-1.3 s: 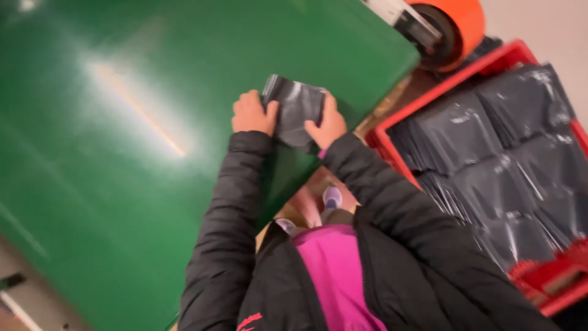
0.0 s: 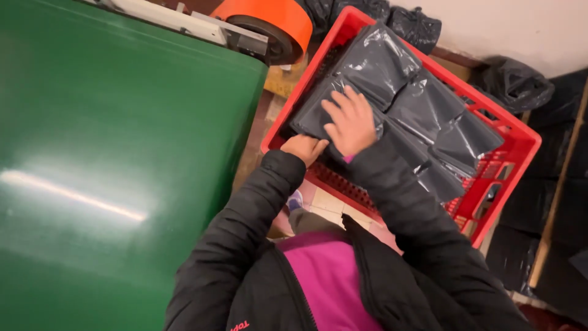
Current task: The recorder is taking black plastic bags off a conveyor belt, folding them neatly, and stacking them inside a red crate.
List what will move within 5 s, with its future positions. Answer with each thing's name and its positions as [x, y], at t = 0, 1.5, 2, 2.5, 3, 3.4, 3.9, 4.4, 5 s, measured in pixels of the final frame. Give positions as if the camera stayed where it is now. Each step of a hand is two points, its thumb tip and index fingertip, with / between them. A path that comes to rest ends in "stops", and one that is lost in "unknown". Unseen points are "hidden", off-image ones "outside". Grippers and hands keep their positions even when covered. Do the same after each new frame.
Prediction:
folded black plastic bag bundle: [329, 112] [250, 164] stops
black plastic bag: hidden outside [74, 197] [84, 219] [106, 191] [104, 197] [114, 209] [136, 200] [162, 185]
left hand: [327, 142]/[317, 149] [192, 283]/[177, 274] [169, 252]/[160, 246] [28, 295]/[39, 288] [27, 237]/[30, 239] [37, 244]/[21, 245] [42, 280]/[63, 252] [138, 261]/[133, 262] [98, 226]/[95, 235]
right hand: [329, 126]/[330, 99] [217, 211]/[212, 205] [225, 216]/[214, 207] [142, 163]/[123, 152] [47, 152]/[22, 126] [42, 160]/[33, 152] [109, 206]/[94, 211] [139, 262]/[111, 258] [159, 199]/[154, 195]

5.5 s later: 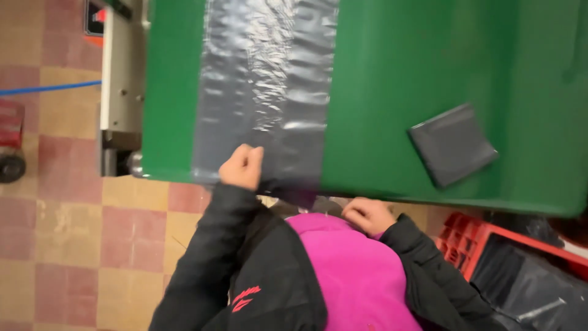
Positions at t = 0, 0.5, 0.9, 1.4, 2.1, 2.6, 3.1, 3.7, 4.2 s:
black plastic bag: [266, 87] [266, 137] [242, 143] [262, 84] [247, 79] [239, 108] [244, 112] [281, 106] [327, 115]
left hand: [258, 148]/[253, 161] [206, 228]/[209, 224] [182, 231]/[178, 229] [181, 47]/[198, 54] [227, 73]/[218, 52] [150, 73]/[188, 77] [205, 140]/[201, 139] [250, 89]/[252, 98] [315, 102]/[309, 92]
right hand: [353, 207]/[350, 209] [308, 236]/[305, 239] [300, 229]/[297, 215] [317, 41]/[296, 47] [285, 45]/[292, 31] [262, 119]/[253, 114] [240, 149]/[228, 126] [296, 124]/[290, 122] [330, 132]/[346, 122]

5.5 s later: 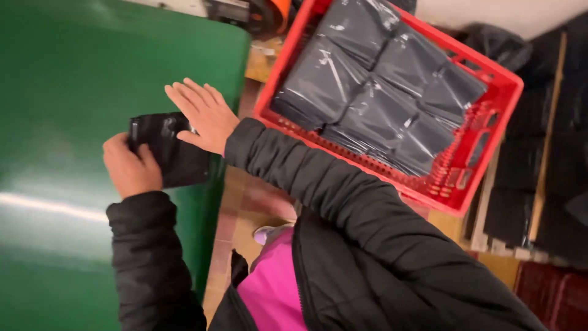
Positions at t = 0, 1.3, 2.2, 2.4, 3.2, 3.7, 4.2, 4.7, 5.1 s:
black plastic bag: [173, 154] [452, 125] hidden hidden hidden hidden hidden hidden hidden
black plastic bag: [170, 148] [457, 120] [338, 173] [338, 173] hidden hidden hidden hidden hidden
left hand: [144, 148]/[130, 139] [425, 173]/[421, 166] [192, 237]/[148, 221] [180, 213]/[147, 196] outside outside outside outside/[26, 198] [73, 235]/[43, 230]
right hand: [181, 136]/[171, 87] [460, 128]/[496, 110] [212, 149]/[210, 158] [204, 143]/[200, 150] [51, 96]/[23, 82] outside outside [46, 147]/[32, 153] [69, 181]/[42, 181]

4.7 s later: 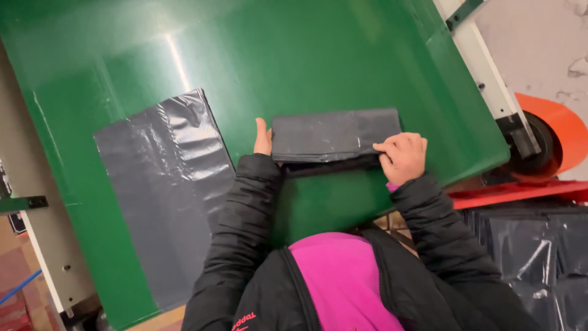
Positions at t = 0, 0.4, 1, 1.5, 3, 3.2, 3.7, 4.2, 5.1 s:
black plastic bag: [336, 140] [351, 164] [365, 177] [364, 181] [341, 192] stops
black plastic bag: [167, 193] [167, 193] [167, 193] [167, 193] [184, 184] [186, 183] [186, 187] [186, 178] [194, 184]
left hand: [254, 123]/[291, 124] [304, 192]/[304, 174] [336, 143]/[337, 171] [329, 172]/[319, 172] [73, 218]/[105, 202] [114, 190]/[114, 188] [119, 196]/[104, 187] [115, 181]/[148, 172] [105, 198]/[144, 190]
right hand: [383, 152]/[376, 147] [363, 181]/[358, 166] [359, 206]/[356, 205] [384, 192]/[382, 189] [231, 155]/[218, 162] [194, 152]/[194, 156] [185, 137]/[185, 120] [183, 146]/[179, 140] [195, 140]/[193, 128]

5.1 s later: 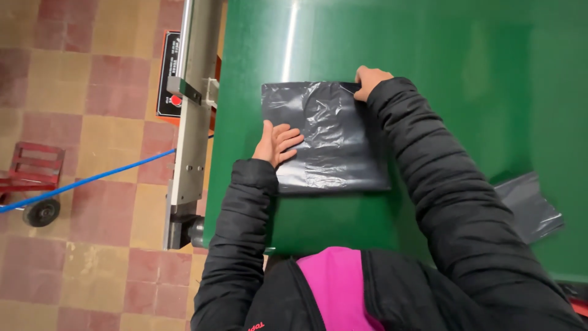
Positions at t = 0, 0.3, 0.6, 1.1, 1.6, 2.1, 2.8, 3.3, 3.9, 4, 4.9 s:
black plastic bag: [527, 208] [527, 208] [527, 208] [527, 208] [527, 208] [527, 208] [533, 214] outside outside outside hidden
black plastic bag: [323, 138] [322, 163] [319, 180] [329, 182] [362, 162] [421, 177] [528, 207] outside outside outside hidden
black plastic bag: hidden hidden hidden hidden hidden hidden hidden hidden outside outside [543, 186]
left hand: [265, 120]/[288, 126] [248, 122]/[289, 129] [248, 156]/[263, 151] [284, 211]/[279, 213] [337, 145]/[330, 151] [424, 161]/[414, 150] [541, 191]/[525, 178] outside [527, 301]/[561, 281] [520, 297]/[551, 281] [466, 198]/[462, 192]
right hand: [357, 95]/[360, 81] [364, 139]/[361, 130] [356, 204]/[353, 200] [331, 225]/[324, 209] [376, 182]/[371, 175] [441, 189]/[442, 186] [566, 220]/outside outside outside outside outside

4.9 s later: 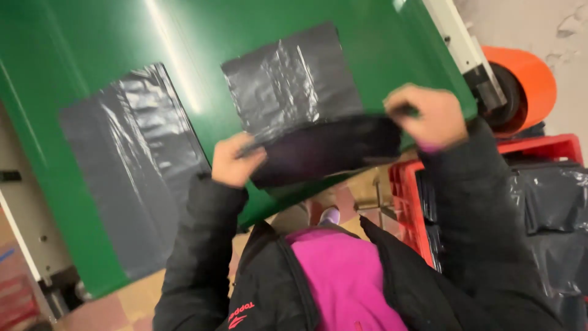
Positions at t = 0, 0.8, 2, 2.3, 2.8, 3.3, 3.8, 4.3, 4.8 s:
black plastic bag: [303, 115] [304, 107] [306, 148] [308, 158] [318, 163] [316, 146] [328, 183] stops
black plastic bag: [136, 170] [136, 170] [136, 170] [136, 170] [136, 170] [136, 170] [136, 170] [196, 189] [172, 235]
left hand: [263, 153]/[257, 150] [242, 88]/[231, 88] [221, 137]/[260, 127] [242, 153]/[243, 142] [284, 205]/[280, 203] [298, 144]/[284, 147] [250, 231]/[243, 239] [168, 299]/[170, 295] outside
right hand: [391, 117]/[389, 106] [321, 46]/[321, 15] [349, 144]/[345, 136] [351, 175]/[342, 168] [310, 213]/[300, 186] [333, 155]/[320, 147] [299, 231]/[301, 232] [259, 268]/[269, 267] [250, 283]/[249, 247]

